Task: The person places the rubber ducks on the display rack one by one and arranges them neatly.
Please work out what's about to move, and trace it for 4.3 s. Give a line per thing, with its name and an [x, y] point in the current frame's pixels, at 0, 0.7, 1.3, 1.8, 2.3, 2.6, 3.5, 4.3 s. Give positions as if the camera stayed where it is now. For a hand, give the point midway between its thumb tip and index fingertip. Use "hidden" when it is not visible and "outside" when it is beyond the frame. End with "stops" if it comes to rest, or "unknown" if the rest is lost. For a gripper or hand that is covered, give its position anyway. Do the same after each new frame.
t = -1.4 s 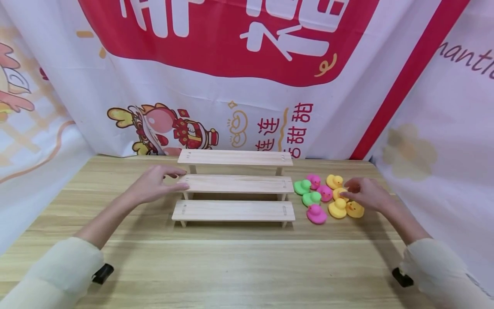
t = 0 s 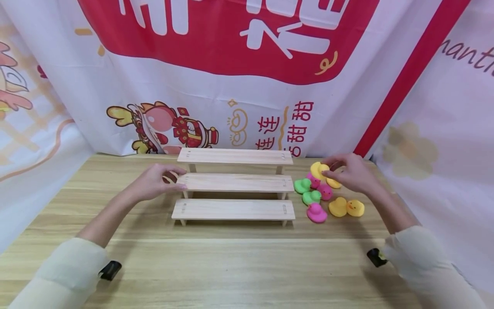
yellow rubber duck: [320, 171] [302, 156] [279, 153] [261, 154] [248, 152] [240, 151] [210, 152] [200, 152]
right hand: [317, 170] [301, 155] [277, 152] [259, 152] [246, 150] [237, 148] [204, 148] [194, 147]

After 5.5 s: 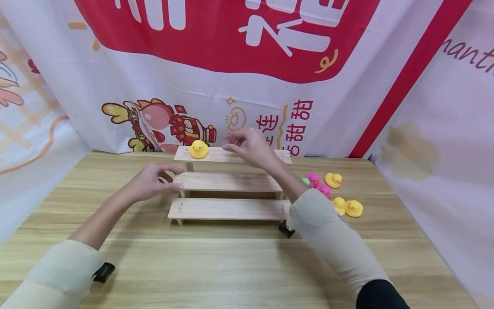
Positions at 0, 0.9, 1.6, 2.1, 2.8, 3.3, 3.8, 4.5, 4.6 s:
pink rubber duck: [323, 191] [323, 191] [323, 191] [323, 191] [325, 193] [325, 190] [326, 181] [314, 170] [312, 168]
right hand: [220, 144] [280, 156] [315, 178] [320, 188] [319, 191] [319, 186] [320, 177] [309, 166] [307, 164]

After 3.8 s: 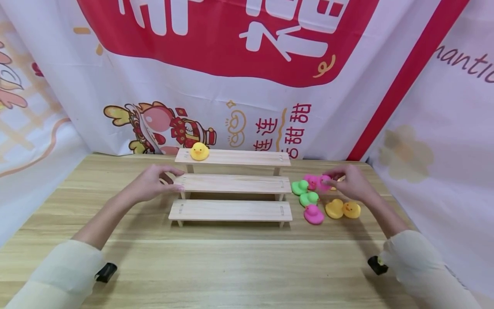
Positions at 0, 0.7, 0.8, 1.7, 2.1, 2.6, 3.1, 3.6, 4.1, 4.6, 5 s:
pink rubber duck: [324, 183] [313, 172] [311, 169] [300, 154] [284, 153] [265, 154] [251, 153] [235, 153] stops
right hand: [318, 179] [308, 168] [306, 165] [297, 151] [281, 148] [260, 150] [247, 148] [230, 149] [226, 148] [245, 141] [285, 142]

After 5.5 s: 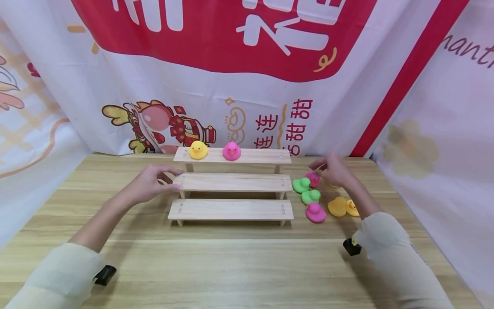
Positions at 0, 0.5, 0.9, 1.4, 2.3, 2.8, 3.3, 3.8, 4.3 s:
pink rubber duck: [313, 179] [314, 181] [317, 177] [315, 165] [300, 153] [288, 152] [279, 152] [268, 153] [264, 151]
right hand: [308, 169] [309, 179] [313, 172] [312, 161] [298, 149] [287, 147] [276, 147] [265, 148] [260, 148]

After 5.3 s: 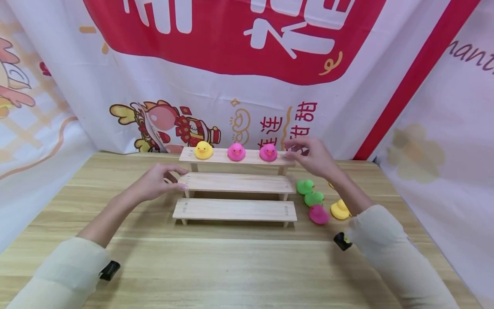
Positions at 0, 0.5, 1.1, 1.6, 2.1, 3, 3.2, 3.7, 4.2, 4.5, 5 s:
green rubber duck: [314, 198] [314, 198] [314, 198] [314, 199] [316, 199] [316, 193] [315, 191] [312, 189] [303, 187] [295, 185] [282, 184]
right hand: [281, 150] [299, 169] [310, 193] [313, 196] [313, 198] [313, 191] [312, 187] [309, 185] [300, 183] [293, 182] [279, 180]

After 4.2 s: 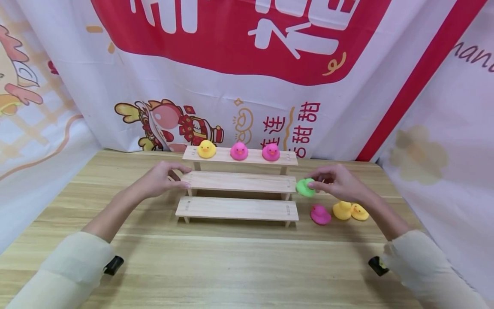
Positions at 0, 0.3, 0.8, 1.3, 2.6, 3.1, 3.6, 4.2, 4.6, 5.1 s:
green rubber duck: [306, 187] [298, 185] [285, 183] [272, 181] [237, 180] [220, 179] [209, 178] [205, 177] stops
right hand: [302, 183] [295, 182] [282, 180] [269, 178] [233, 177] [215, 176] [203, 175] [198, 173] stops

